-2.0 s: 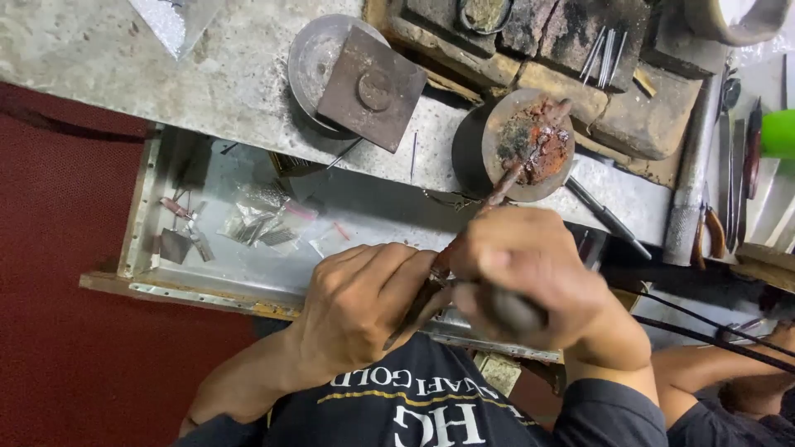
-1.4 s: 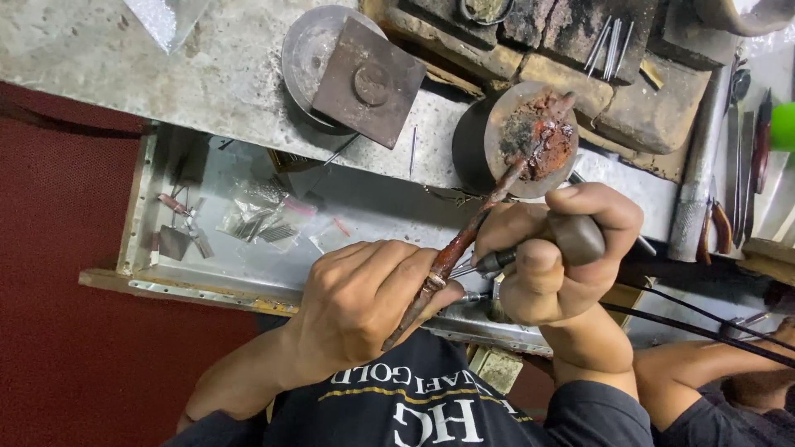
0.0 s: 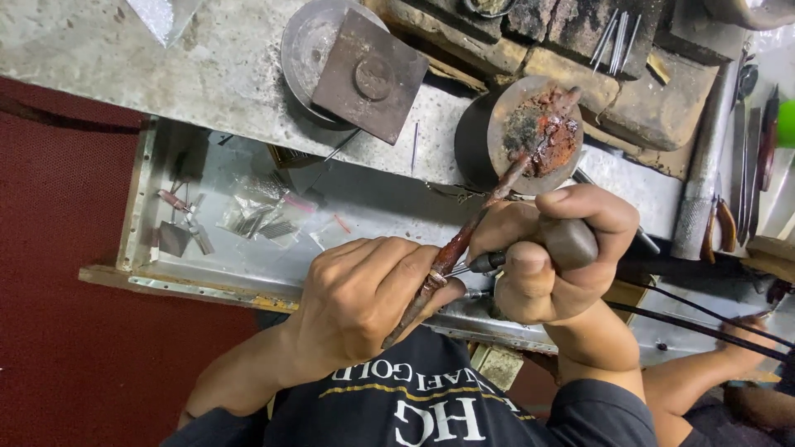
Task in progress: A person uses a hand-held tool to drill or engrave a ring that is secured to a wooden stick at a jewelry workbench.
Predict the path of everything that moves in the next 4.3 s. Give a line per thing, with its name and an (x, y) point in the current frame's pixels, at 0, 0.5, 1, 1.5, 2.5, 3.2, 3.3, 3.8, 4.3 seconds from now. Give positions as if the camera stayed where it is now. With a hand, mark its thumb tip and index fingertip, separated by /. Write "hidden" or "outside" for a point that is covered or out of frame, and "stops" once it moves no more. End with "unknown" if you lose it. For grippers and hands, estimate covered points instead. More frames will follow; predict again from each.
wooden-handled engraving tool: (532, 252) (519, 287) (526, 281) (536, 321) (512, 329) (531, 314) (596, 295) (541, 257) (539, 257)
right hand: (530, 251)/(549, 204) (481, 269)/(526, 222) (497, 272)/(533, 221) (491, 289)/(540, 288) (468, 302)/(481, 312) (494, 299)/(547, 275) (595, 301)/(632, 273) (548, 256)/(560, 217) (547, 260)/(559, 219)

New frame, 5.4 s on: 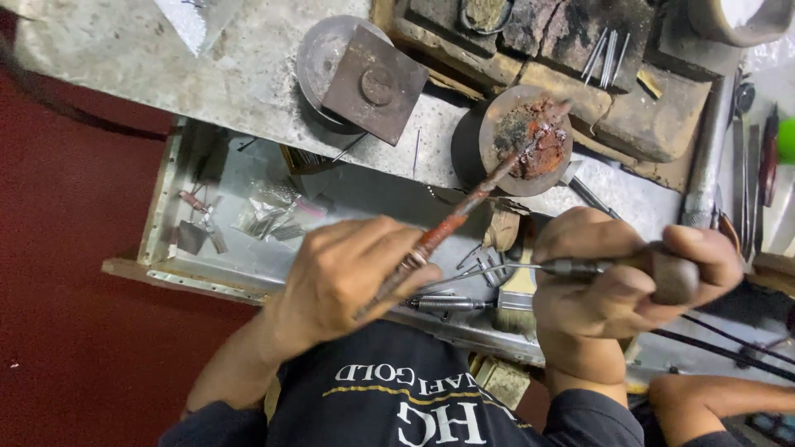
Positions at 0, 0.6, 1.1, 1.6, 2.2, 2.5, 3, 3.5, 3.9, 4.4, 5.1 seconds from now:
wax-coated wooden stick with ring: (462, 210) (463, 202) (471, 194) (474, 192) (465, 195) (462, 197) (457, 201) (450, 200) (457, 198) (464, 193) (462, 191)
wooden-handled engraving tool: (615, 271) (533, 255) (537, 235) (524, 244) (509, 236) (501, 258) (484, 270) (465, 292) (517, 288) (506, 283) (501, 280)
left hand: (437, 272)/(424, 237) (419, 285)/(382, 245) (395, 249)/(425, 249) (429, 281)/(389, 229) (426, 262)/(396, 230) (424, 261)/(394, 230) (423, 257)/(395, 229) (413, 257)/(391, 231) stops
right hand: (634, 281)/(661, 240) (529, 250)/(559, 239) (535, 238)/(556, 208) (511, 244)/(553, 213) (508, 241)/(524, 191) (487, 258)/(538, 229) (479, 249)/(505, 221) (445, 290)/(502, 277) (498, 301)/(555, 283) (484, 285)/(441, 251) (470, 279)/(438, 247)

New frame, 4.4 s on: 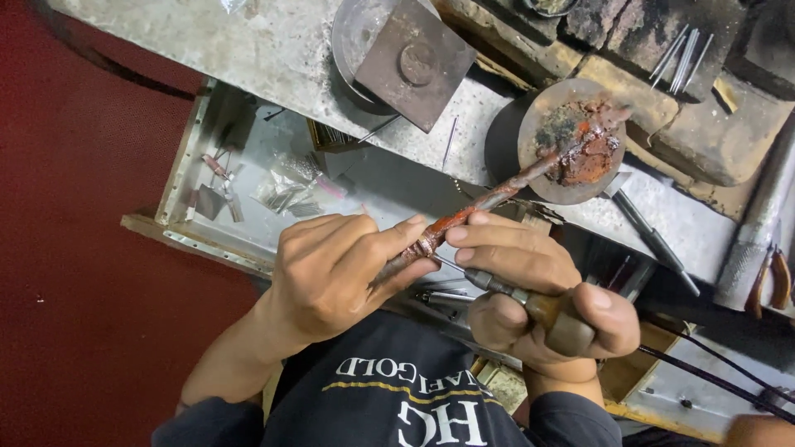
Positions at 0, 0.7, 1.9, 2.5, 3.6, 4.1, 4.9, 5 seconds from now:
wax-coated wooden stick with ring: (497, 196) (495, 194) (478, 202) (474, 199) (488, 194) stops
wooden-handled engraving tool: (532, 303) (527, 299) (477, 301) (464, 307) (483, 311) (482, 279) (497, 308) (493, 276)
right hand: (507, 303)/(463, 256) (492, 294)/(460, 250) (460, 313)/(503, 282) (445, 305)/(496, 323) (449, 301)/(457, 283) (468, 264)/(503, 246) (461, 303)/(462, 281) (480, 269)/(521, 243)

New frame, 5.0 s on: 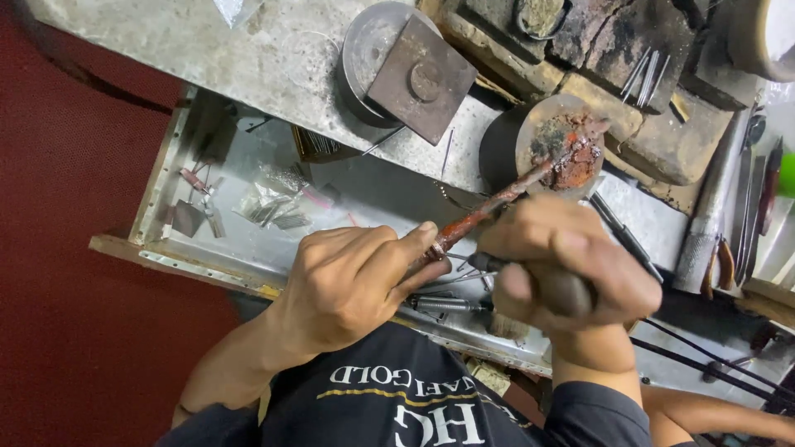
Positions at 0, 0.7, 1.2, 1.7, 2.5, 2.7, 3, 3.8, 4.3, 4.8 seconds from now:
wooden-handled engraving tool: (532, 278) (621, 312) (546, 281) (533, 280) (533, 284) (528, 291) (530, 300) (521, 303) (522, 299) (513, 309)
right hand: (510, 272)/(566, 247) (687, 284)/(539, 267) (525, 288)/(584, 262) (510, 285)/(575, 265) (506, 287)/(479, 259) (500, 295)/(495, 258) (509, 285)/(466, 257) (497, 302)/(461, 255) (504, 310)/(459, 255) (479, 313)/(457, 259)

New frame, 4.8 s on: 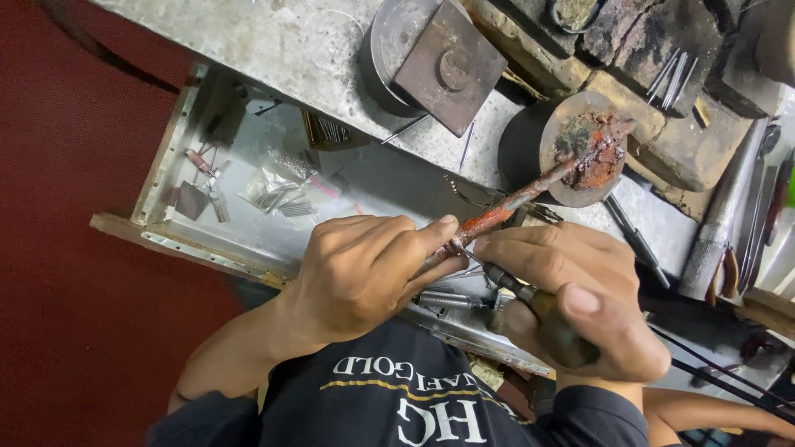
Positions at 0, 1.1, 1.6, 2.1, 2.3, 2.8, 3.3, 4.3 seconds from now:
wooden-handled engraving tool: (542, 308) (539, 286) (547, 303) (620, 274) (592, 270) (587, 256) (580, 254) (545, 288)
left hand: (464, 252)/(446, 225) (467, 252)/(448, 221) (468, 254)/(448, 225) (472, 257)/(452, 220) (480, 264)/(451, 210) (471, 258)/(447, 232) stops
right hand: (509, 311)/(481, 255) (517, 279)/(542, 261) (514, 280)/(554, 271) (623, 275)/(686, 268) (581, 283)/(645, 244) (573, 259)/(627, 210) (567, 263)/(621, 210) (522, 269)/(548, 253)

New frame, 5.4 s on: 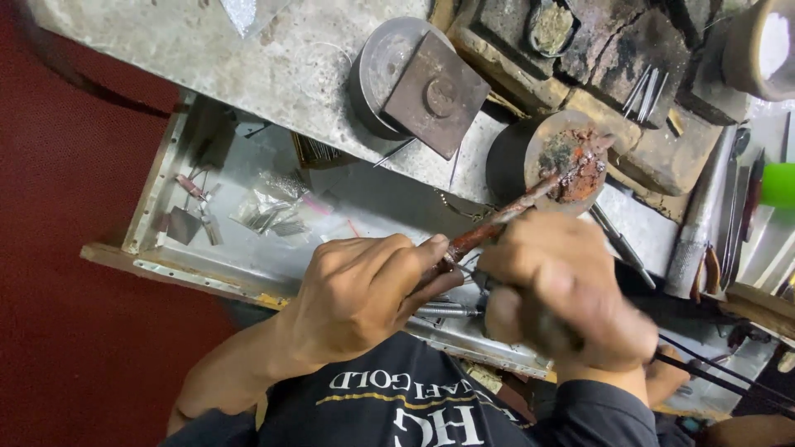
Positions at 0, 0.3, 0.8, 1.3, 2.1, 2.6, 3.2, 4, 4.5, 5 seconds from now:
wooden-handled engraving tool: (528, 309) (518, 325) (527, 292) (545, 295) (526, 304) (607, 277) (582, 271) (555, 259) (534, 293) (554, 279)
left hand: (460, 272)/(434, 252) (461, 271)/(435, 249) (462, 273)/(434, 253) (462, 269)/(434, 256) (460, 267)/(419, 269) (466, 270)/(436, 248) (463, 273)/(438, 246) (457, 270)/(433, 251) (461, 272)/(441, 242) (461, 271)/(438, 243)
right hand: (499, 287)/(521, 273) (494, 298)/(484, 290) (489, 271)/(504, 275) (508, 290)/(531, 266) (492, 265)/(524, 259) (608, 291)/(658, 262) (562, 278)/(618, 227) (539, 252)/(575, 210) (496, 285)/(538, 254) (545, 295)/(579, 240)

